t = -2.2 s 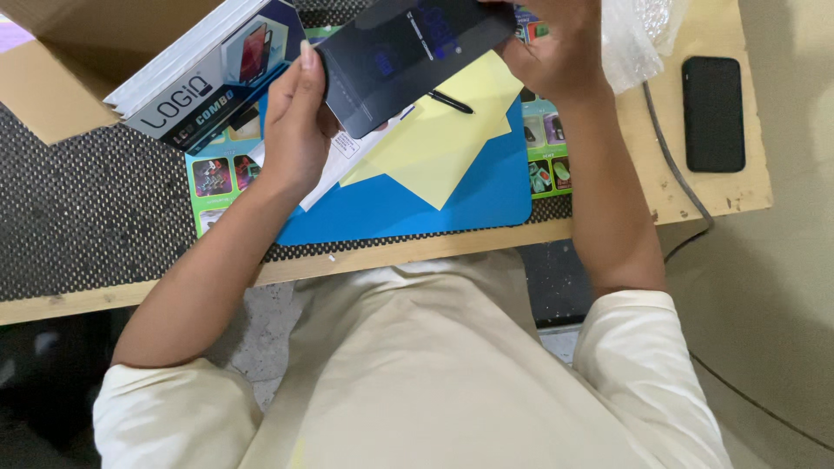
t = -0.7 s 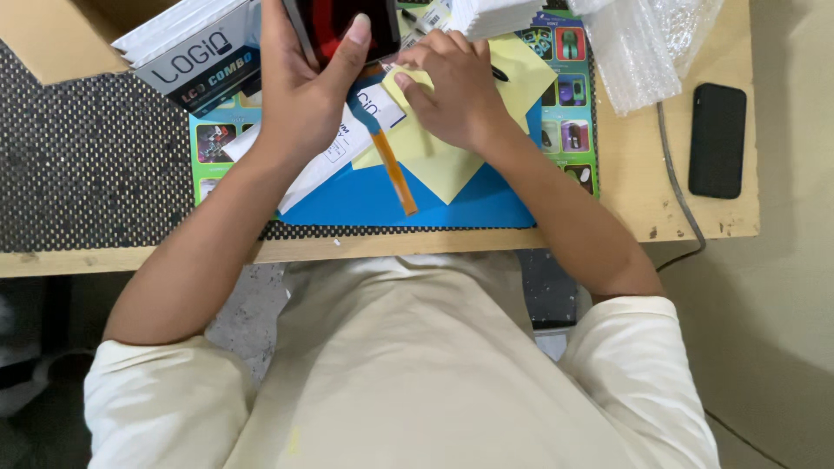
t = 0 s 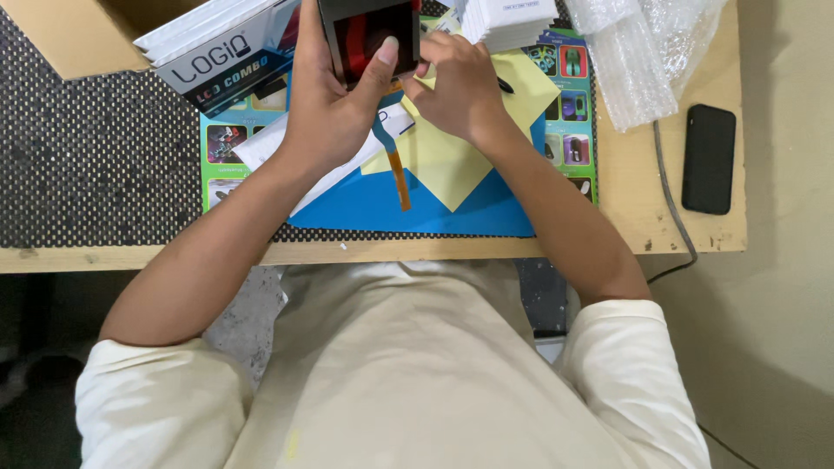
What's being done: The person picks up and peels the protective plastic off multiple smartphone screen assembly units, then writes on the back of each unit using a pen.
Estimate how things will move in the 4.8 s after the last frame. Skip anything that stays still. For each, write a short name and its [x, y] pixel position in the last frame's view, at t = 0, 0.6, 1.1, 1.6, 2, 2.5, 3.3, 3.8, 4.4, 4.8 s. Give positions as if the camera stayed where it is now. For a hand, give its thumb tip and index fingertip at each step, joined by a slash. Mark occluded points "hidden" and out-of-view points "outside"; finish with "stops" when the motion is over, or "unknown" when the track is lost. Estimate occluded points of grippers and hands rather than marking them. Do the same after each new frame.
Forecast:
phone screen assembly with flex cable: [369, 26] [371, 17] [377, 17] [440, 36] [451, 35] [407, 51] [387, 30] [408, 57] [401, 51] [399, 43]
black and clear pen: [502, 85] [502, 85] [502, 85] hidden hidden hidden [511, 45] [547, 97] [543, 105] [536, 101]
white barcode sticker: hidden hidden [506, 21] [448, 37] [458, 25] [413, 59] [390, 31] [422, 61] [419, 58] [415, 59]
left hand: [394, 57]/outside [395, 53]/outside [401, 62]/outside [441, 106]/[434, 50] [446, 109]/[441, 55] [396, 54]/[401, 18] [368, 39]/outside [417, 87]/[398, 35] [413, 91]/[389, 27] [411, 92]/[389, 31]
right hand: [411, 82]/[427, 88] [400, 99]/[411, 72] [474, 25]/[488, 14] [465, 46]/[471, 47] [478, 36]/outside [471, 44]/[444, 54] [500, 85]/[499, 82] [463, 55]/[479, 82] [473, 60]/[494, 100] [461, 60]/[482, 97]

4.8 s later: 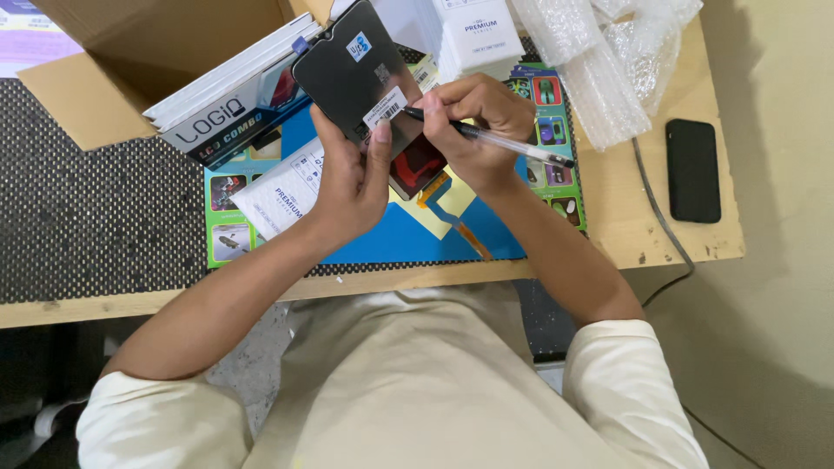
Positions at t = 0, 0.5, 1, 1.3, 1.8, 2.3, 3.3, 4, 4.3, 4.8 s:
phone screen assembly with flex cable: [369, 96] [370, 95] [368, 94] [367, 95] [365, 94] [381, 101] [476, 25] [474, 19] [440, 35] [392, 73]
black and clear pen: [490, 137] [494, 134] [491, 136] [488, 135] [486, 134] [461, 124] [493, 113] stops
white LOGiQ paper sleeve: [289, 190] [289, 190] [289, 190] [289, 190] [289, 190] [289, 190] [359, 134] [350, 123] [348, 117] [322, 124]
white barcode sticker: [384, 108] [385, 107] [383, 107] [381, 109] [380, 106] [388, 106] [485, 18] [491, 14] [448, 44] hidden
left hand: [384, 136]/[358, 87] [384, 135]/[360, 89] [381, 134]/[354, 87] [382, 136]/[358, 92] [382, 133]/[356, 87] [383, 115]/[374, 79] [406, 156]/[361, 106] [411, 135]/[346, 44] [407, 130]/[347, 51] [401, 127]/[363, 59]
right hand: [426, 105]/[449, 135] [429, 99]/[453, 132] [430, 99]/[452, 134] [432, 98]/[450, 130] [431, 95]/[448, 129] [442, 135]/[459, 113] [540, 16]/outside [549, 25]/outside [503, 43]/[528, 12] [413, 119]/[415, 73]

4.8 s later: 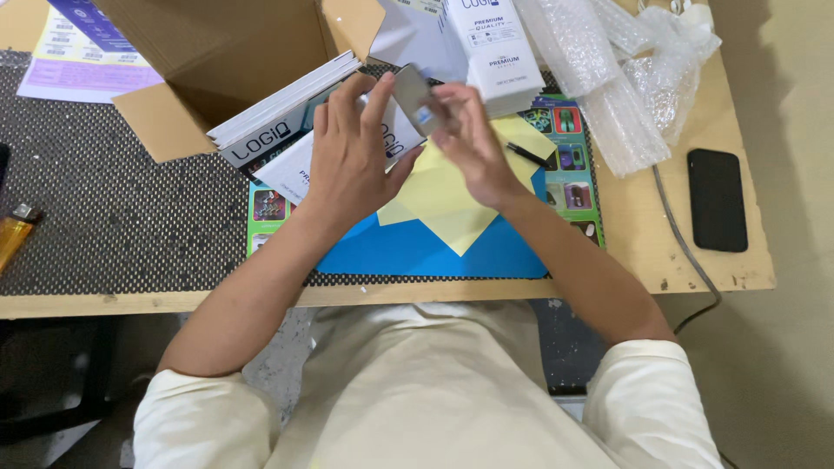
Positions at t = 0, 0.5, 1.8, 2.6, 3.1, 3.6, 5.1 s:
phone screen assembly with flex cable: [417, 102] [386, 56] hidden hidden hidden hidden hidden
phone screen assembly with flex cable: hidden hidden hidden hidden [267, 142] [272, 128] [394, 143]
white LOGiQ paper sleeve: [352, 146] [360, 75] hidden hidden hidden hidden hidden
white LOGiQ paper sleeve: hidden hidden [268, 233] [337, 158] [314, 147] [308, 145] [393, 144]
left hand: [423, 150]/[391, 90] [325, 97]/[330, 78] [261, 255]/[235, 215] [372, 187]/[303, 150] [356, 165]/[255, 162] [358, 159]/[252, 170] [437, 176]/[378, 139]
right hand: [434, 143]/[437, 102] [494, 85]/[493, 56] [496, 308]/[481, 295] unknown

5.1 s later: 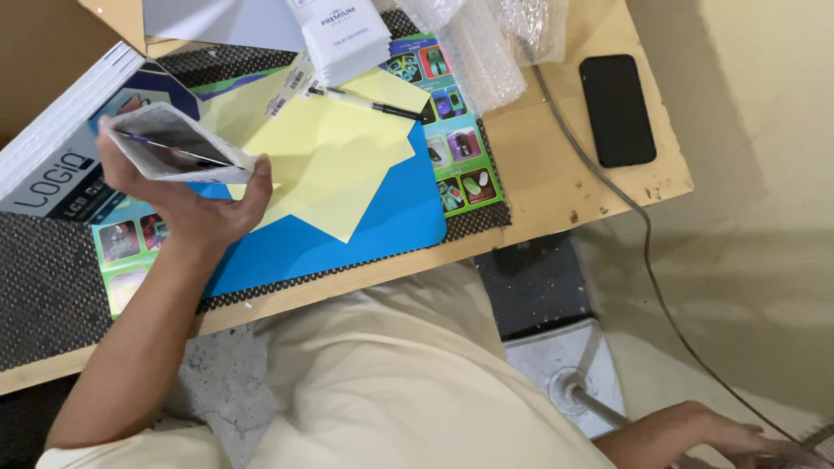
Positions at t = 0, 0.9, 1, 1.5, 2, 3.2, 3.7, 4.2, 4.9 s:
phone screen assembly with flex cable: [172, 147] [259, 106] [268, 102] [312, 81] [257, 104] [269, 126] [297, 107] [377, 85] [288, 120]
white LOGiQ paper sleeve: [182, 146] [221, 141] [227, 142] [209, 171] [187, 183] stops
left hand: [265, 166]/[125, 151] [260, 166]/[232, 94] [267, 167]/[250, 97] [215, 148]/[254, 108] [224, 177]/[239, 151] [289, 197]/[292, 190] [272, 186]/[291, 166] [304, 233]/[308, 224] [289, 246]/[276, 222]

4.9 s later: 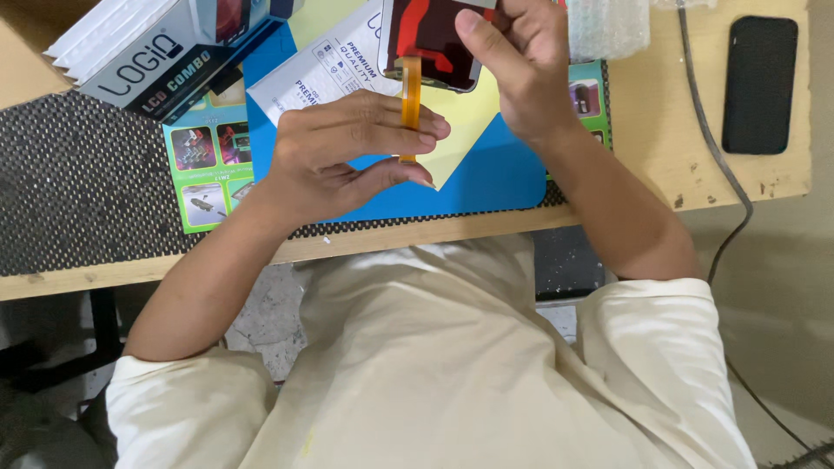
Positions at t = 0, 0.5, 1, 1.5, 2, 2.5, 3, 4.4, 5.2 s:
phone screen assembly with flex cable: [437, 29] [422, 24] [393, 63] outside outside outside outside outside [413, 75]
clear protective film with logo: hidden hidden hidden outside outside [355, 78] [401, 63] [356, 102] [422, 36]
left hand: [435, 185]/[432, 154] [410, 107]/[430, 92] [383, 103]/[396, 101] [302, 35]/outside [339, 47]/outside [340, 44]/[318, 4] [309, 81]/[298, 41] [284, 76]/outside [336, 72]/[363, 67]
right hand: [462, 25]/[471, 45] [454, 53]/[424, 40] [437, 63]/[399, 106] [455, 35]/outside outside [379, 154]/[390, 149] [533, 35]/[537, 34] [462, 114]/[463, 108] outside

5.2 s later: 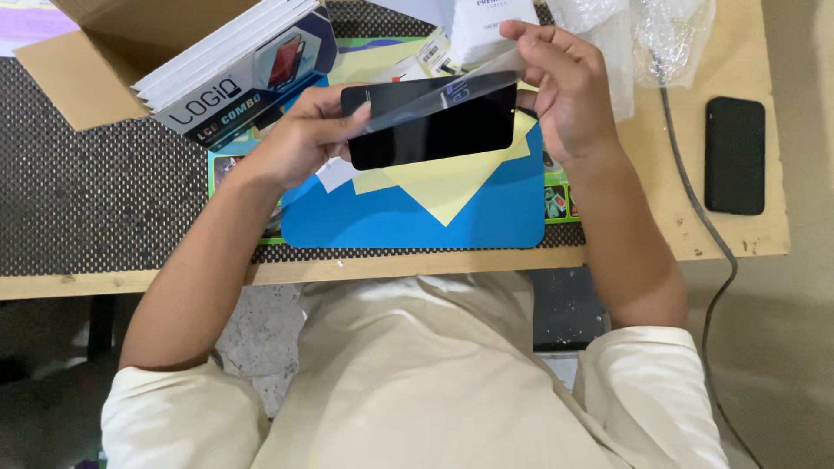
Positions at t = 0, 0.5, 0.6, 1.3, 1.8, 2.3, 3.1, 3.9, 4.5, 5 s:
phone screen assembly with flex cable: [433, 126] [437, 95] [430, 83] [433, 48] [428, 55] [448, 91] [327, 30] [313, 48] stops
white LOGiQ paper sleeve: [339, 172] [339, 172] [339, 172] [339, 172] [339, 172] [339, 172] [387, 133] [389, 174] stops
clear protective film with logo: [443, 96] [446, 82] [440, 81] [433, 48] [428, 55] [448, 91] hidden hidden hidden hidden
left hand: [369, 120]/[391, 117] [344, 82]/[353, 116] [345, 78]/[343, 123] [363, 94]/[390, 50] [361, 99]/[394, 64] [361, 91]/[411, 107] [357, 112]/[338, 52] [340, 87]/[317, 40] [344, 92]/[322, 38] [343, 93]/[326, 40]
right hand: [525, 52]/[519, 63] [550, 57]/[543, 65] [551, 55]/[546, 67] [418, 160]/[396, 117] [499, 46]/[479, 17] [506, 67]/[517, 58] [422, 161]/[412, 134] [378, 126]/[400, 129] [390, 127]/[384, 107] [386, 132]/[380, 103]

